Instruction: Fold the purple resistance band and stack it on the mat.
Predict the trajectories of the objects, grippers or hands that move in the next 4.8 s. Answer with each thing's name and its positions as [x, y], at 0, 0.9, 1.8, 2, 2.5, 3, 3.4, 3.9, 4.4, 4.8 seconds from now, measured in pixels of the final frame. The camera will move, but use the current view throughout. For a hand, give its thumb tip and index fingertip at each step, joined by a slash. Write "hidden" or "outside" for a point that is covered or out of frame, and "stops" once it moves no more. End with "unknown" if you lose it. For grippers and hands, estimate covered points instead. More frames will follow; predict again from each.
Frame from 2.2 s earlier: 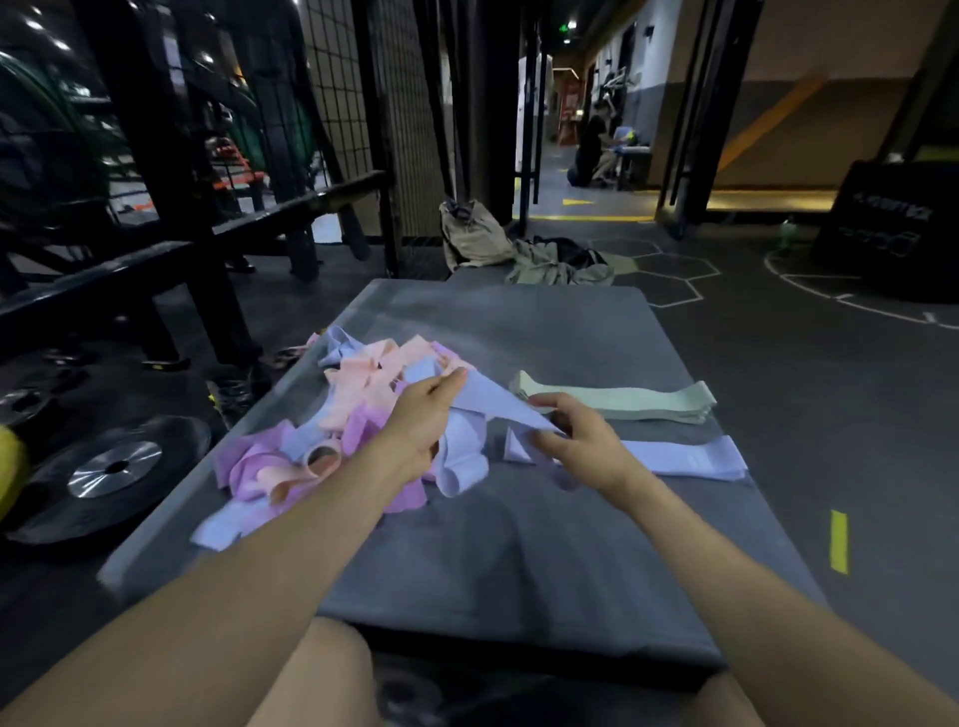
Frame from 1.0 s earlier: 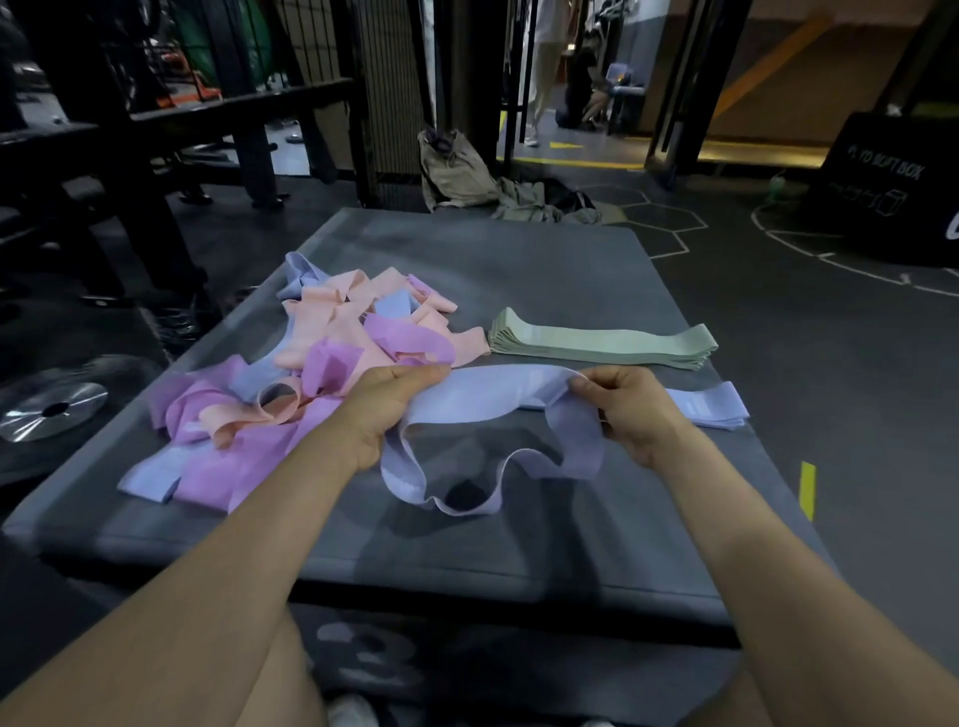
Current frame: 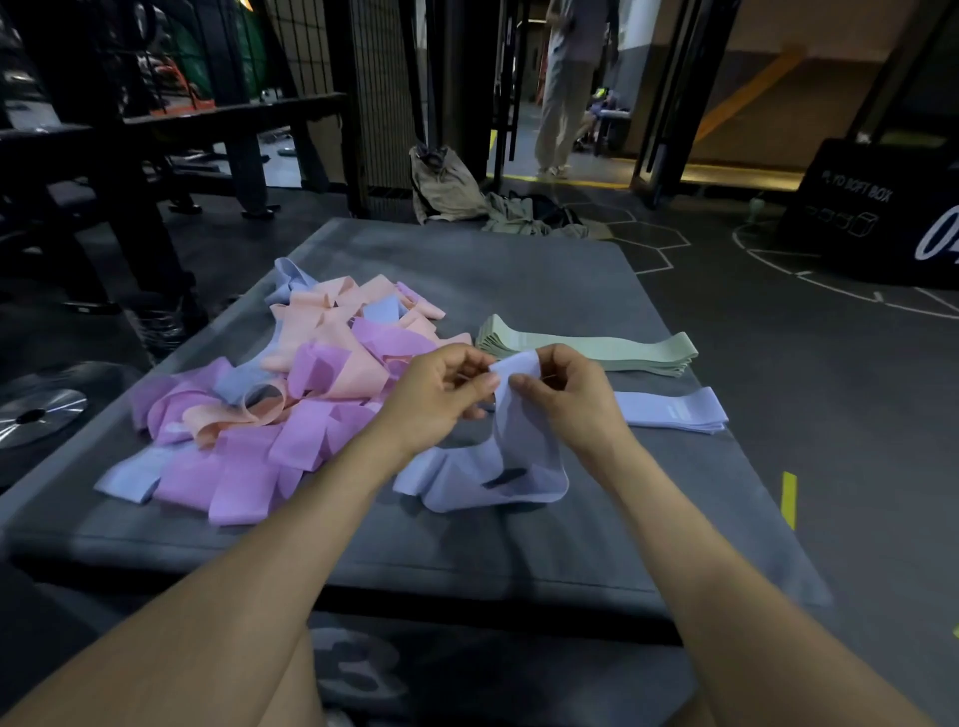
lavender-blue resistance band: [517, 435] [465, 444] [465, 432] [485, 412] [470, 387] [459, 404] [455, 391] [502, 391] [547, 445] [554, 434]
left hand: [493, 376]/[498, 369] [454, 368]/[467, 350] [428, 397]/[437, 388] [442, 376]/[437, 381] [388, 346]/[395, 347] [352, 355]/[359, 355] [350, 362]/[357, 362] [406, 381]/[394, 384] [445, 424]/[455, 425] [482, 367]/[471, 353]
right hand: [513, 374]/[520, 371] [505, 376]/[482, 372] [468, 385]/[465, 393] [484, 398]/[466, 395] [506, 423]/[508, 389] [518, 411]/[516, 403] [548, 413]/[531, 386] [602, 390]/[603, 398] [695, 424]/[698, 432] [721, 406]/[710, 410]

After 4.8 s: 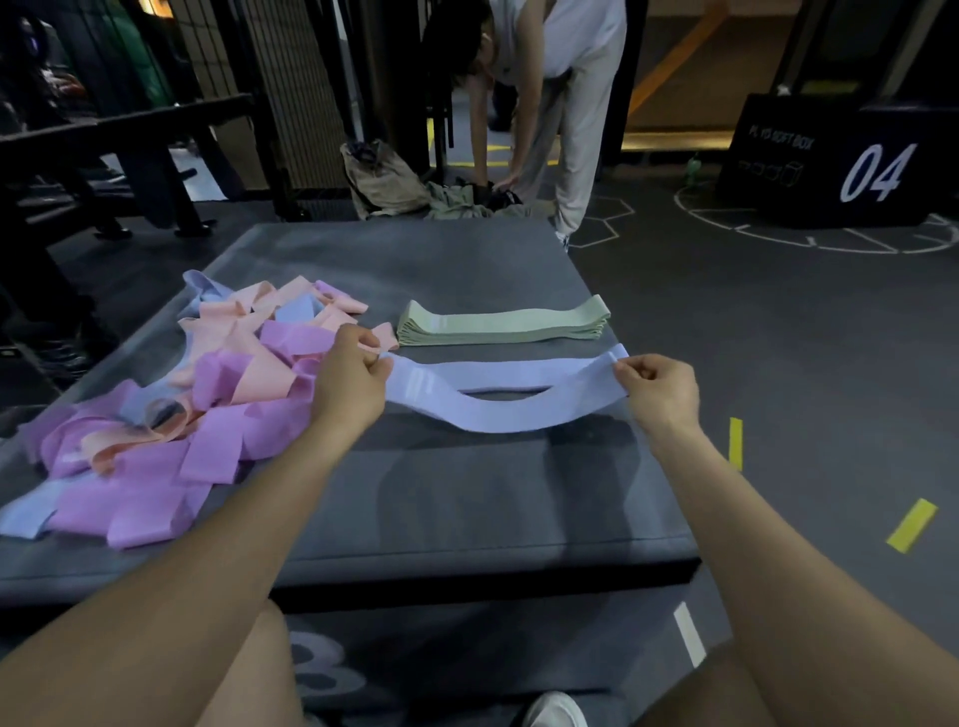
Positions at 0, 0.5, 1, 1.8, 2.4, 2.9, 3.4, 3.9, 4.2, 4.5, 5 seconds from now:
lavender-blue resistance band: [502, 412] [514, 393] [508, 392] [488, 395] [507, 393] [567, 376] stops
lavender-blue resistance band: [150, 402] [150, 402] [150, 402] [150, 402] [150, 402] [150, 402] [150, 402] [137, 404] [153, 382] [159, 334] [249, 275]
magenta-purple resistance band: [78, 432] [78, 432] [78, 432] [78, 432] [78, 432] [78, 432] [78, 432] [109, 408] [117, 406] [132, 365] [138, 387]
left hand: [383, 353]/[372, 341] [405, 346]/[396, 347] [409, 351]/[392, 347] [421, 397]/[414, 354] [451, 386]/[451, 347] [260, 365]/[269, 338] [70, 431]/[72, 409] [84, 429]/[82, 412] [80, 416]/[83, 398] [87, 365]/[87, 354] [207, 308]/[195, 293]
right hand: [620, 360]/[613, 365] [634, 341]/[631, 346] [600, 342]/[604, 330] [464, 399]/[463, 351] [496, 393]/[494, 353] [321, 363]/[320, 341] [150, 385]/[153, 381] [137, 416]/[142, 409] [157, 404]/[145, 406] [168, 322]/[155, 321] [268, 255]/[262, 258]

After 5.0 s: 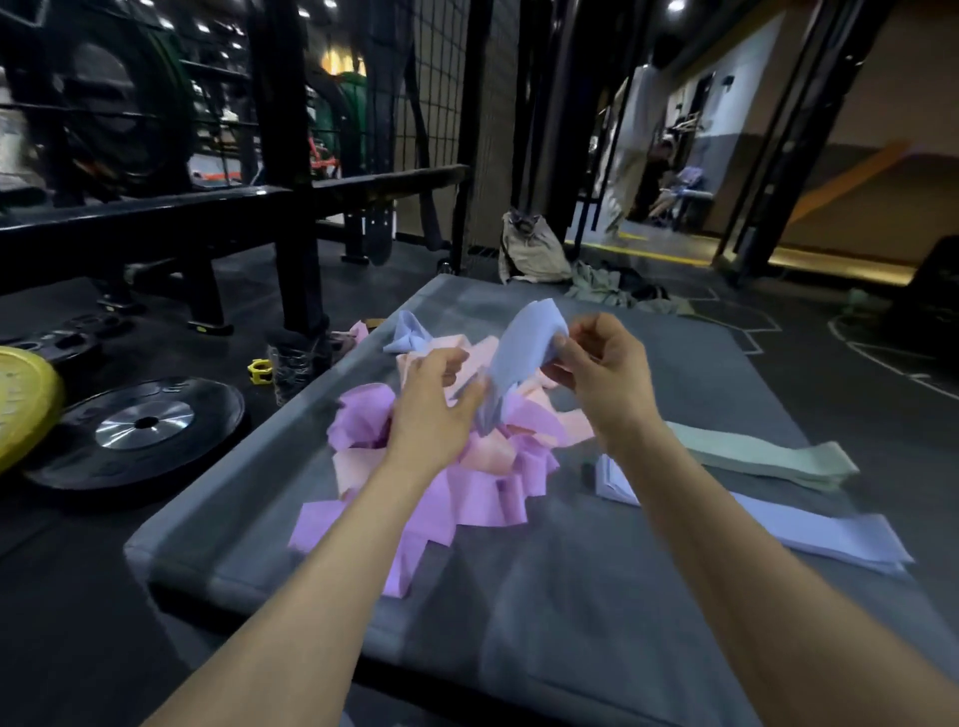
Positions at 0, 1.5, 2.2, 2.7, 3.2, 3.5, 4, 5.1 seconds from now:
lavender-blue resistance band: [520, 348] [540, 508] [610, 535] [761, 507] [755, 508] [739, 507] [756, 508] [765, 507]
left hand: [484, 372]/[469, 353] [440, 444]/[441, 438] [517, 415]/[518, 405] [638, 426]/[637, 427] [612, 450]/[609, 447] [601, 449]/[605, 447] [587, 467]/[591, 444] [605, 502]/[610, 449]
right hand: [557, 337]/[560, 342] [656, 507]/[647, 505] [711, 513]/[708, 509] [906, 509]/[904, 509] [898, 523]/[890, 517] [780, 494]/[775, 476] [653, 506]/[655, 459] [663, 501]/[657, 465]

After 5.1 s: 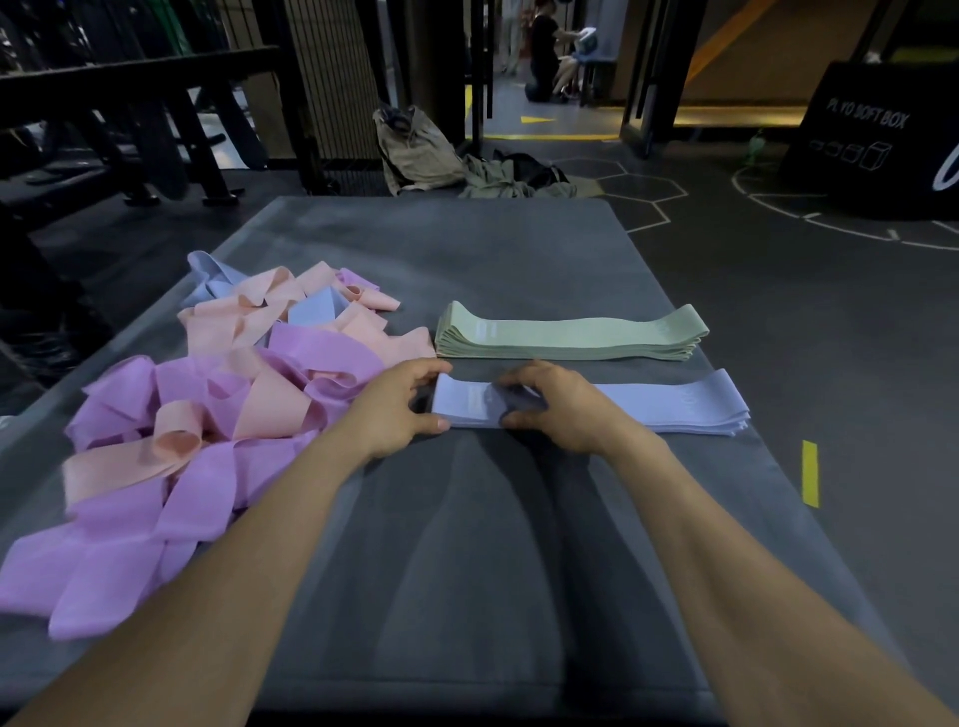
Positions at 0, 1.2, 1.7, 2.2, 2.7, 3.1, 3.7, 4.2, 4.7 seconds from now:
lavender-blue resistance band: [592, 402] [602, 404] [562, 406] stops
lavender-blue resistance band: [316, 307] [316, 307] [316, 307] [316, 307] [315, 308] [256, 287] [209, 262] [446, 401] [489, 486]
left hand: [444, 430]/[449, 369] [569, 426]/[570, 376] [515, 395]/[528, 356] [274, 332]/[289, 292] [255, 315]/[266, 289] [228, 296]/[229, 278] [205, 179]/[183, 138] [428, 430]/[419, 412] [438, 476]/[414, 486]
right hand: [501, 416]/[498, 375] [612, 428]/[611, 371] [563, 385]/[557, 350] [348, 315]/[350, 290] [318, 306]/[325, 282] [275, 257]/[272, 261] [265, 110]/[224, 90] [501, 256]/[489, 257] [619, 457]/[637, 487]

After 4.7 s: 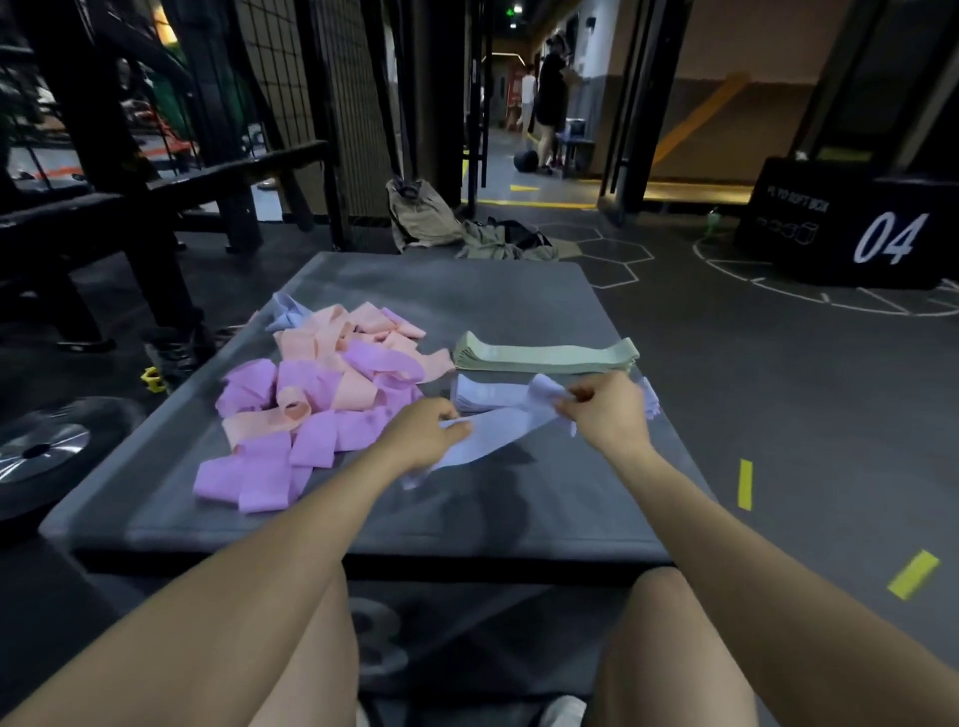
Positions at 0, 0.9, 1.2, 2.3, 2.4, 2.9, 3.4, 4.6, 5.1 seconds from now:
lavender-blue resistance band: [499, 427] [442, 479] [470, 438] [558, 396] [559, 397] [558, 398] [548, 399] [482, 399] [482, 399]
left hand: [469, 424]/[455, 430] [376, 469]/[360, 476] [401, 431]/[389, 441] [465, 375]/[461, 373] [463, 376]/[460, 374] [461, 386]/[460, 379] [480, 416]/[472, 372] [347, 316]/[342, 300] [288, 325]/[287, 304]
right hand: [571, 409]/[580, 425] [527, 458]/[535, 467] [559, 431]/[556, 428] [661, 393]/[660, 385] [661, 392]/[659, 384] [654, 399]/[657, 391] [552, 420]/[553, 372] [398, 319]/[403, 308] [338, 327]/[332, 315]

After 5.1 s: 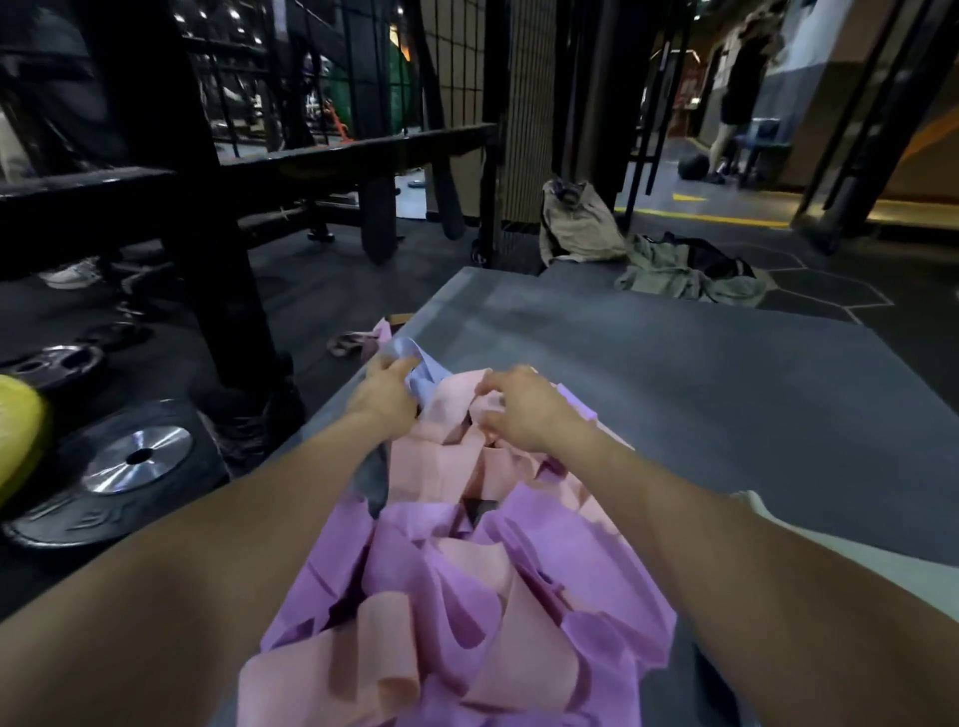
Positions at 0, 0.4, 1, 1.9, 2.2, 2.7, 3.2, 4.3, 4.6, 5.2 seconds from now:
lavender-blue resistance band: [420, 369] [420, 372] [435, 241] [319, 366] [609, 502] outside outside outside outside outside
left hand: [407, 391]/[413, 355] [410, 374]/[419, 375] [408, 141]/[414, 159] [198, 153]/[184, 184] [509, 276]/[514, 303] outside outside outside outside outside
right hand: [485, 414]/[477, 388] [499, 419]/[490, 402] [554, 322]/[589, 329] [479, 427]/[466, 366] [717, 573]/[667, 569] outside outside outside outside outside

